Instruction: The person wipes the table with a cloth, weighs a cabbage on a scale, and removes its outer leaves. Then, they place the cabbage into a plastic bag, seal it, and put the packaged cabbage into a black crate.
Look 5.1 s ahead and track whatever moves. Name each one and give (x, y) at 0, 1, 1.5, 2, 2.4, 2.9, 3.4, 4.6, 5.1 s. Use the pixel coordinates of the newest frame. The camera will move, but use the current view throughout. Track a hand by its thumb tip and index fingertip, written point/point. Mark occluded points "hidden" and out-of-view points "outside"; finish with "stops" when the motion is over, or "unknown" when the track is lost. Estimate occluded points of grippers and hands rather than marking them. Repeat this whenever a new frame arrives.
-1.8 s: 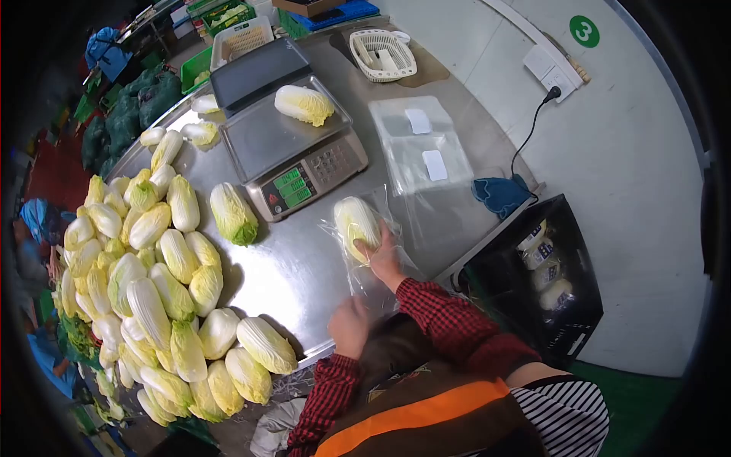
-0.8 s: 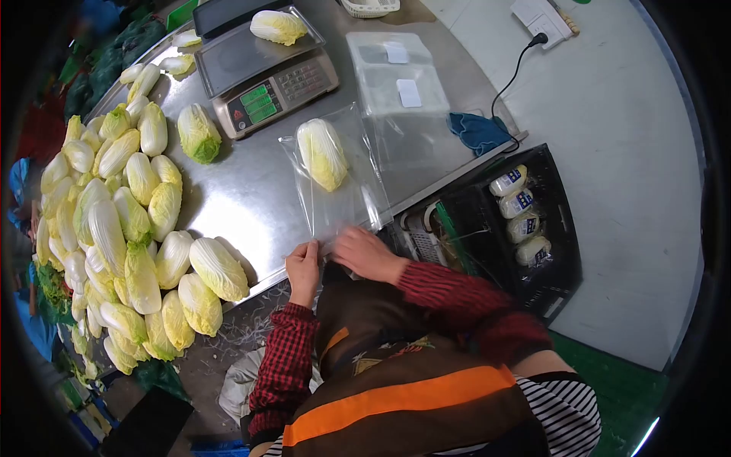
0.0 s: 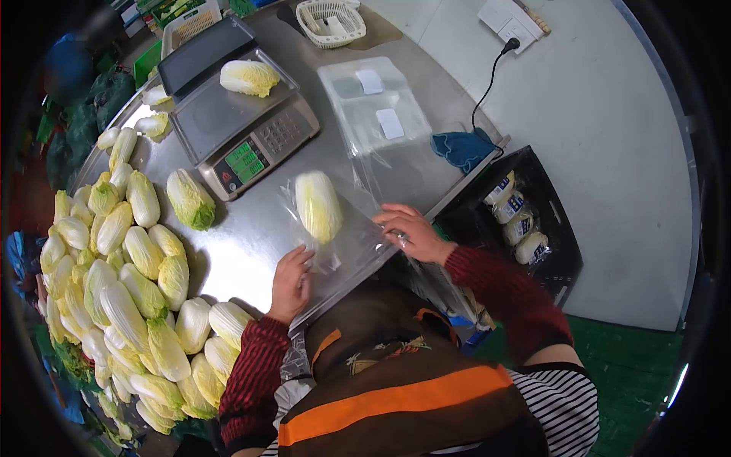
pale yellow napa cabbage: (318, 206) (384, 236) (566, 270) (544, 265) hidden hidden hidden (544, 264) (544, 264)
pale yellow napa cabbage: (249, 78) (249, 78) (249, 78) (249, 78) (249, 78) (249, 78) (241, 73) (442, 200) (419, 181)
green-tinged napa cabbage: (174, 280) (174, 280) (174, 280) (174, 280) (174, 280) (169, 266) (215, 112) (231, 108) (231, 108)
clear labelled plastic bag: (327, 219) (399, 234) (576, 270) (546, 264) hidden hidden hidden (544, 265) (544, 265)
clear labelled plastic bag: (391, 137) (391, 137) (391, 137) (391, 137) (391, 137) (391, 137) hidden (395, 138) (407, 144)
left hand: (311, 270)/(312, 267) (382, 205)/(376, 227) (525, 243)/(523, 227) (425, 231)/(414, 227) (211, 284)/(178, 289) (172, 260)/(145, 260) (216, 131)/(218, 102) (411, 165)/(409, 164) (417, 169)/(419, 163)
right hand: (387, 237)/(385, 234) (411, 254)/(401, 241) (553, 269)/(556, 272) (547, 264)/(546, 271) (522, 182)/(523, 178) (338, 133)/(339, 118) (246, 90)/(259, 57) (454, 207)/(444, 203) (416, 197)/(421, 181)

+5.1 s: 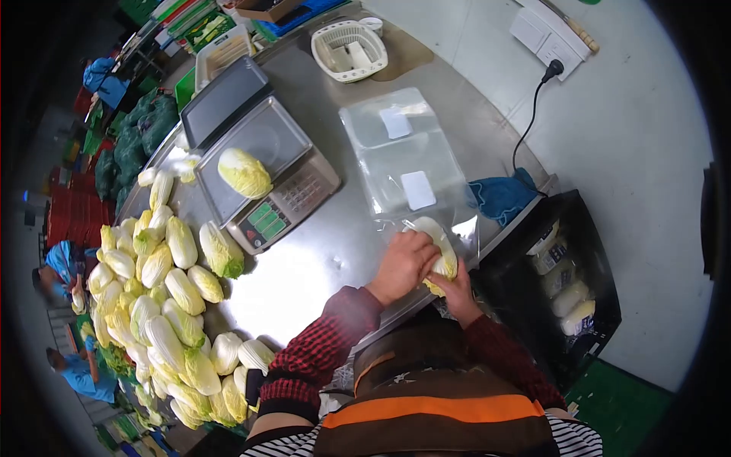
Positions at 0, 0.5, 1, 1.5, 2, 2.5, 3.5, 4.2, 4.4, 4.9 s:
pale yellow napa cabbage: (435, 254) (389, 271) (355, 278) (347, 294) (344, 298) (344, 298) (344, 299) (364, 322) (382, 300) (566, 276)
clear labelled plastic bag: (425, 211) (391, 253) (363, 274) (351, 289) (352, 308) (352, 309) (343, 321) (363, 325) (378, 301) (567, 277)
left hand: (428, 250)/(430, 244) (395, 318)/(358, 284) (365, 321)/(361, 310) (356, 338)/(325, 330) (356, 361)/(361, 363) (357, 359)/(366, 358) (314, 366)/(311, 371) (350, 337)/(348, 315) (366, 311)/(365, 310) (472, 267)/(469, 257)
right hand: (428, 274)/(441, 250) (392, 284)/(393, 271) (353, 293)/(370, 271) (343, 306)/(362, 284) (381, 345)/(379, 324) (367, 371)/(366, 366) (398, 317)/(398, 314) (382, 327)/(361, 302) (392, 312)/(387, 286) (559, 279)/(579, 276)

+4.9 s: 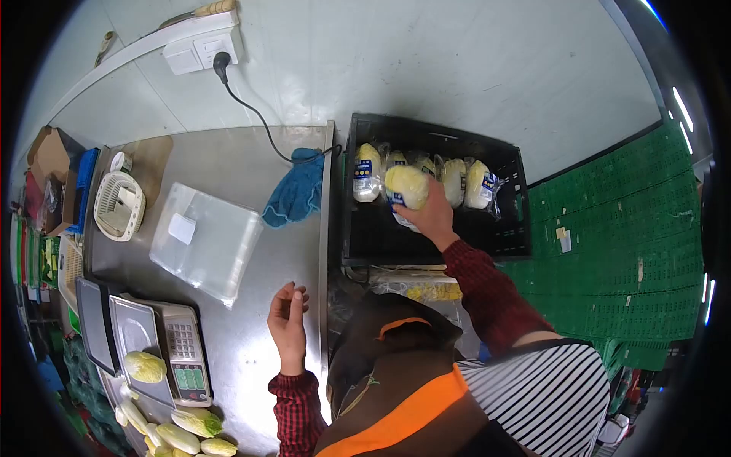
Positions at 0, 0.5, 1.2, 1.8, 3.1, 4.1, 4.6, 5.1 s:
pale yellow napa cabbage: (407, 192) hidden hidden hidden (363, 236) stops
green-tinged napa cabbage: (145, 367) (145, 367) (145, 367) (177, 355) (262, 299) (297, 338) (253, 337) (244, 358)
plump yellow napa cabbage: outside outside outside (151, 393) (149, 381) stops
clear labelled plastic bag: (407, 194) hidden hidden hidden (363, 236) stops
clear labelled plastic bag: hidden hidden hidden hidden (215, 268) (235, 288) (236, 313) (251, 335)
left hand: (297, 295)/(294, 284) (282, 358)/(276, 354) outside (139, 401)/(143, 396) (228, 290)/(229, 288) (266, 309)/(263, 307) (298, 343)/(290, 336) (282, 365)/(283, 359)
right hand: (399, 205)/(418, 180) (391, 235)/(382, 235) (170, 335)/(153, 312) (175, 350)/(177, 348) (278, 319)/(272, 275) (317, 349)/(312, 302) (285, 354)/(278, 308) (264, 356)/(261, 322)

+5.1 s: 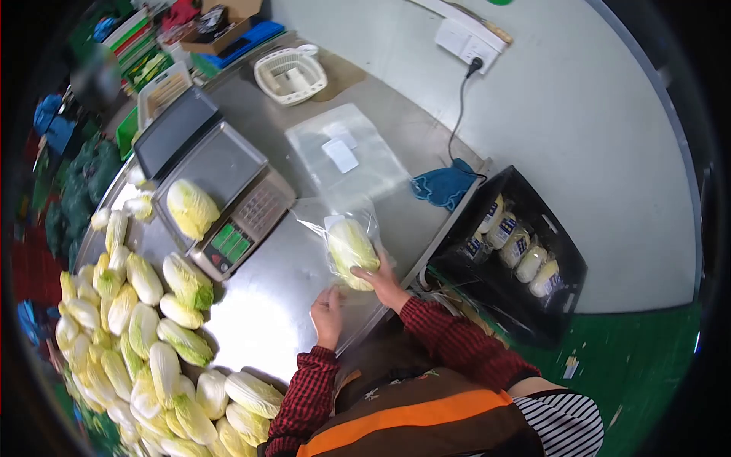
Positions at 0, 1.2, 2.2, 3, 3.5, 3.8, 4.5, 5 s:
green-tinged napa cabbage: (353, 252) (327, 312) (327, 312) (327, 312) (348, 340) (356, 325) (387, 283) (524, 259)
clear labelled plastic bag: (346, 249) (343, 303) (336, 315) (327, 317) (346, 341) (356, 325) (393, 282) (524, 258)
left hand: (344, 294)/(345, 291) (352, 363)/(354, 368) (342, 371)/(331, 370) (346, 372)/(344, 369) (295, 368)/(293, 366) (332, 352)/(326, 349) (365, 285)/(368, 295) (493, 237)/(489, 233)
right hand: (352, 270)/(362, 246) (382, 351)/(378, 344) (418, 322)/(407, 320) (360, 339)/(354, 337) (383, 288)/(384, 286) (387, 314)/(392, 313) (411, 305)/(388, 271) (529, 259)/(521, 259)

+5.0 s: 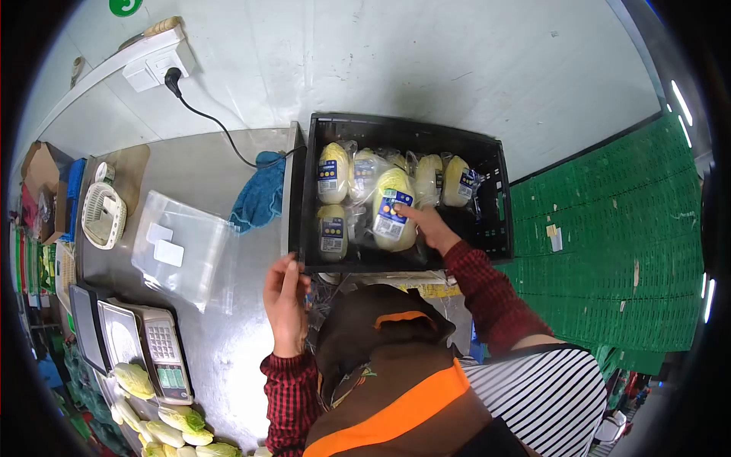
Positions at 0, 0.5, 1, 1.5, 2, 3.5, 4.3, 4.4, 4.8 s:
green-tinged napa cabbage: (394, 209) (373, 228) (366, 229) stops
plump yellow napa cabbage: (134, 380) (134, 380) (134, 380) (134, 380) (134, 380) (207, 380) (262, 301) (268, 293) (244, 290)
long white napa cabbage: outside outside outside outside outside (135, 402) (130, 365) stops
clear labelled plastic bag: (392, 210) (374, 230) stops
left hand: (292, 265)/(292, 257) (263, 333)/(263, 330) (271, 325)/(273, 324) (256, 362)/(258, 358) (185, 435)/(188, 442) (124, 405)/(129, 396) (212, 271)/(208, 268) (210, 270)/(206, 268) (206, 270)/(204, 268)
right hand: (396, 210)/(393, 208) (375, 244)/(387, 221) (397, 229)/(397, 230) (401, 217)/(407, 208) (173, 327)/(169, 317) (201, 377)/(206, 376) (268, 308)/(262, 300) (271, 303)/(267, 287) (242, 307)/(244, 275)

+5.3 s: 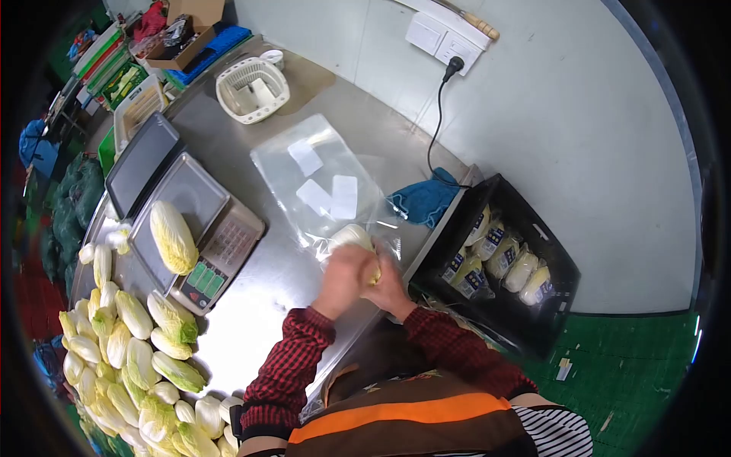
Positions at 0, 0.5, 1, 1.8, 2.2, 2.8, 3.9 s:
plump yellow napa cabbage: (354, 251) (322, 297) (291, 307) (286, 332) stops
clear labelled plastic bag: (348, 219) (320, 279) (289, 320) (296, 350) (303, 350) (305, 342) (297, 351)
left hand: (378, 278)/(379, 269) (319, 330)/(313, 320) (321, 370)/(274, 361) (329, 392)/(314, 390) (332, 392)/(339, 393) (332, 393)/(338, 387) (313, 402)/(310, 401)
right hand: (352, 286)/(373, 242) (317, 306)/(320, 288) (284, 325)/(296, 287) (316, 361)/(308, 333) (354, 384)/(353, 378) (410, 371)/(408, 367) (341, 347)/(331, 350)

